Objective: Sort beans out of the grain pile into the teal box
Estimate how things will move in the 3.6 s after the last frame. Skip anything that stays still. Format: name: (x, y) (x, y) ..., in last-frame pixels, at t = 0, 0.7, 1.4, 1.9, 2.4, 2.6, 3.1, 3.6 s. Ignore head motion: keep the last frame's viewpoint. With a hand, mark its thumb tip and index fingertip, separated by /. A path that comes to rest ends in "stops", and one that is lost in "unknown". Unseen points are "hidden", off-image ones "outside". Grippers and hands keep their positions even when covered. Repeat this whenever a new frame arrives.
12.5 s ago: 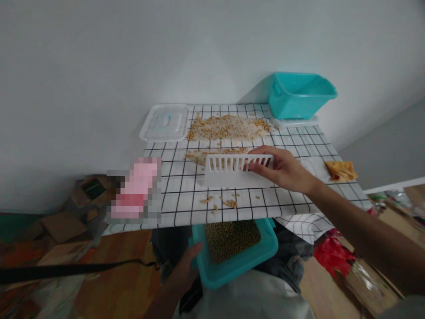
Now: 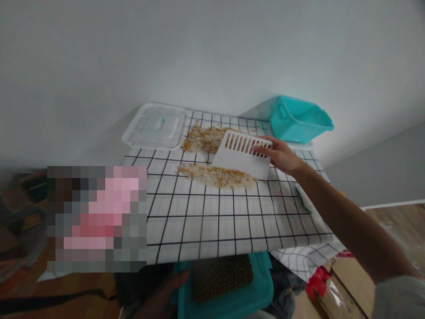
white slotted plastic scraper: (243, 155) (245, 167) (270, 197) (267, 266) (301, 192) (297, 196) (291, 221) (280, 269)
teal plastic box with beans: hidden (229, 282) (236, 276) (240, 282) (238, 273) (239, 274) stops
right hand: (257, 148)/(253, 142) (262, 166)/(257, 159) (286, 198)/(283, 189) (300, 288)/(292, 282) (321, 204)/(319, 195) (314, 207)/(310, 197) (320, 244)/(320, 233) (315, 292)/(308, 288)

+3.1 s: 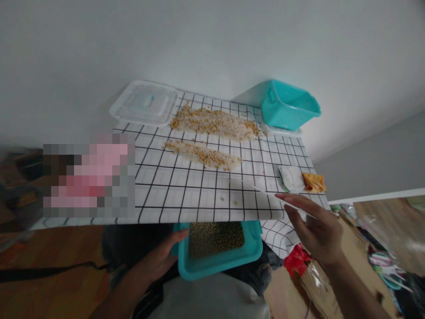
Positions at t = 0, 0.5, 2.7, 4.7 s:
white slotted plastic scraper: (264, 193) (249, 231) (225, 151) (215, 204)
teal plastic box with beans: (218, 245) (217, 245) (208, 248) hidden
left hand: (189, 230)/(199, 228) (190, 234)/(198, 233) (172, 242)/(179, 238) unknown
right hand: (288, 214)/(286, 201) (278, 252)/(267, 242) (240, 150)/(239, 142) (245, 221)/(229, 214)

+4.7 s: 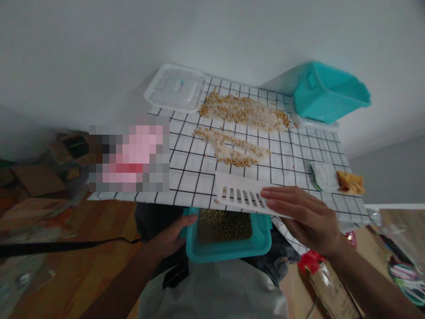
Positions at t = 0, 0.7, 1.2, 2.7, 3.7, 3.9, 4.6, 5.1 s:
white slotted plastic scraper: (248, 194) (247, 205) (266, 170) (261, 219) (252, 234) (270, 182) (245, 191) (251, 188)
right hand: (279, 214)/(268, 205) (277, 228)/(265, 220) (291, 193)/(285, 182) (287, 244)/(282, 238) (293, 251)/(278, 246) (296, 203)/(290, 191) (266, 215)/(255, 208) (275, 207)/(264, 199)

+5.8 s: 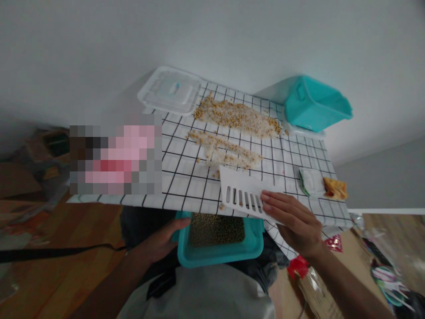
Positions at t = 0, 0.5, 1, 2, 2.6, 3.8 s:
white slotted plastic scraper: (250, 194) (250, 216) (248, 233) (257, 233) (262, 194) (255, 176)
left hand: (188, 219)/(196, 218) (194, 220)/(201, 219) (193, 220)/(200, 223) (194, 222)/(198, 224) (194, 222)/(195, 223) (189, 231)/(192, 226)
right hand: (273, 218)/(265, 210) (275, 240)/(266, 232) (279, 256)/(268, 248) (294, 248)/(281, 240) (290, 216)/(284, 201) (275, 189)/(271, 179)

